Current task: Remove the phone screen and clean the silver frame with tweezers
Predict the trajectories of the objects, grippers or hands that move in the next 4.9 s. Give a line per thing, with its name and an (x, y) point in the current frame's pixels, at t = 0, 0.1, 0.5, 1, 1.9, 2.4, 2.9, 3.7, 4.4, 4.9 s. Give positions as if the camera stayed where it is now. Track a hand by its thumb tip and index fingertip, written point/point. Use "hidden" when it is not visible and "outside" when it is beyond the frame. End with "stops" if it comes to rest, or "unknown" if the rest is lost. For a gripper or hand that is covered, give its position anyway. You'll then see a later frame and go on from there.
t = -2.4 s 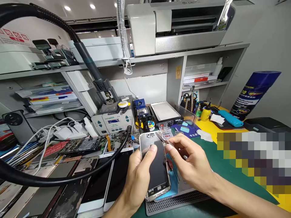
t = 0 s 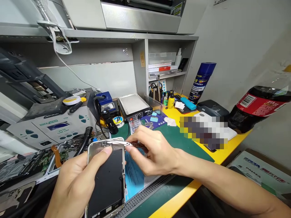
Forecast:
silver-framed phone screen: (107, 180) (107, 180) (106, 181) (109, 180) (97, 190) (94, 193) (92, 198) (116, 184) (116, 183) (123, 188)
metal tweezers: (125, 144) (123, 144) (123, 146) (122, 146) (124, 141) (125, 136) (126, 135) (133, 133) stops
right hand: (129, 148)/(128, 149) (129, 149)/(127, 148) (129, 151)/(124, 150) (129, 150)/(124, 150) (126, 147)/(129, 149) (123, 141)/(129, 144) (124, 141)/(131, 142) (120, 149)/(137, 152) (121, 148)/(138, 152) (120, 149)/(137, 148)

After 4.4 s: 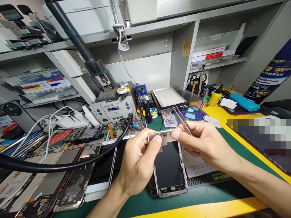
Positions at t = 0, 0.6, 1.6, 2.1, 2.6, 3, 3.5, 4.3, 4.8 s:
silver-framed phone screen: (167, 162) (174, 168) (203, 173) (200, 164) (190, 179) (187, 178) (189, 178) (172, 159) (176, 157)
metal tweezers: (184, 122) (180, 122) hidden hidden (173, 124) (173, 124) (177, 123) (199, 131) (204, 136)
left hand: (160, 135)/(159, 149) (160, 137)/(161, 153) (153, 138)/(167, 164) (154, 139)/(167, 153) (155, 136)/(168, 146) (154, 135)/(156, 148) (159, 138)/(156, 149) (155, 136)/(160, 151) (159, 137)/(163, 153)

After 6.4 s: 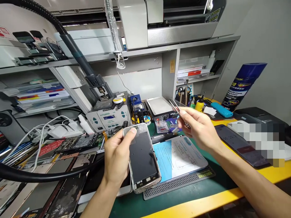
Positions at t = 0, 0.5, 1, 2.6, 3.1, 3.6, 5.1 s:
silver-framed phone screen: (142, 156) (143, 156) (144, 156) hidden hidden hidden (150, 167)
metal tweezers: (179, 113) (199, 102) (202, 105) (190, 73) (191, 72) (189, 60) (176, 157)
right hand: (180, 110)/(173, 109) (193, 107)/(185, 102) (188, 100)/(186, 103) (181, 73)/(182, 73) (181, 72)/(183, 73) (172, 61)/(174, 63) (163, 152)/(158, 153)

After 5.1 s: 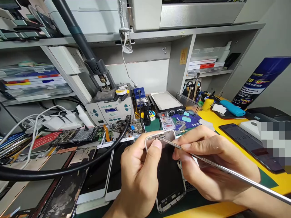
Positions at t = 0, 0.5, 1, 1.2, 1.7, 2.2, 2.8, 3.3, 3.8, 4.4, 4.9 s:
silver-framed phone screen: (167, 171) (167, 171) (168, 171) (167, 171) (167, 171) (166, 166) (160, 158) (163, 166) (167, 171) stops
metal tweezers: (209, 162) (207, 162) (210, 161) (212, 159) (221, 156) (230, 72) (204, 65) (215, 75) (212, 135) (209, 136) (209, 137)
left hand: (161, 139)/(169, 135) (161, 140)/(169, 136) (162, 140)/(169, 136) (162, 139)/(168, 135) (161, 139)/(165, 134) (159, 136)/(159, 131) (155, 132)/(157, 132) (156, 134)/(160, 144) (159, 137)/(166, 136) stops
right hand: (183, 153)/(186, 157) (185, 155)/(188, 159) (186, 153)/(190, 155) (188, 151)/(193, 155) (194, 146)/(199, 146) (213, 64)/(206, 72) (194, 63)/(194, 63) (193, 76)/(191, 81) (184, 135)/(181, 136) (183, 136)/(179, 134) (182, 136)/(179, 134)

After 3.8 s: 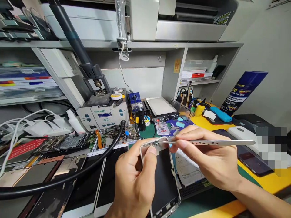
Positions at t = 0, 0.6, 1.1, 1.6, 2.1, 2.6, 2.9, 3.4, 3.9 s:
silver-framed phone screen: (162, 180) (162, 178) (162, 179) (161, 180) (162, 174) (160, 173) (161, 173) (163, 180) (166, 185)
metal tweezers: (204, 142) (201, 144) (201, 145) (205, 141) (202, 74) (195, 72) (197, 72) (218, 114) (205, 147)
left hand: (154, 145)/(161, 143) (154, 145)/(161, 143) (154, 145)/(161, 143) (153, 145)/(158, 142) (157, 144)/(160, 146) (157, 144)/(159, 155) (157, 145)/(160, 152) (156, 146)/(162, 149) (158, 147)/(165, 147)
right hand: (178, 142)/(176, 144) (177, 143)/(174, 142) (176, 143)/(173, 142) (181, 138)/(179, 139) (193, 68)/(192, 70) (185, 71)/(186, 71) (188, 69)/(188, 69) (192, 117)/(190, 119) (180, 149)/(177, 145)

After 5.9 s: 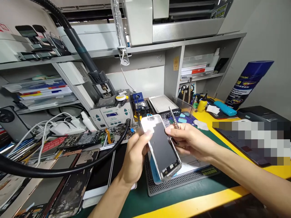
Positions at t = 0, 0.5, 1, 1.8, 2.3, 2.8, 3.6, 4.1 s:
silver-framed phone screen: (161, 147) (161, 134) (149, 128) (145, 127) (142, 126) (130, 122) stops
metal tweezers: (174, 121) (178, 118) (189, 116) (204, 139) (201, 156) (195, 109) hidden hidden
left hand: (151, 130)/(158, 126) (153, 130)/(168, 130) (141, 124)/(153, 121) (138, 124)/(149, 120) (132, 124)/(149, 119) (122, 124)/(136, 121) (121, 123)/(134, 121) (123, 124)/(137, 122)
right hand: (164, 132)/(175, 137) (167, 123)/(173, 131) (183, 109)/(175, 122) (181, 134)/(176, 131) (177, 151)/(175, 150) (183, 108)/(183, 115) (174, 125)/(175, 123) (164, 118)/(167, 113)

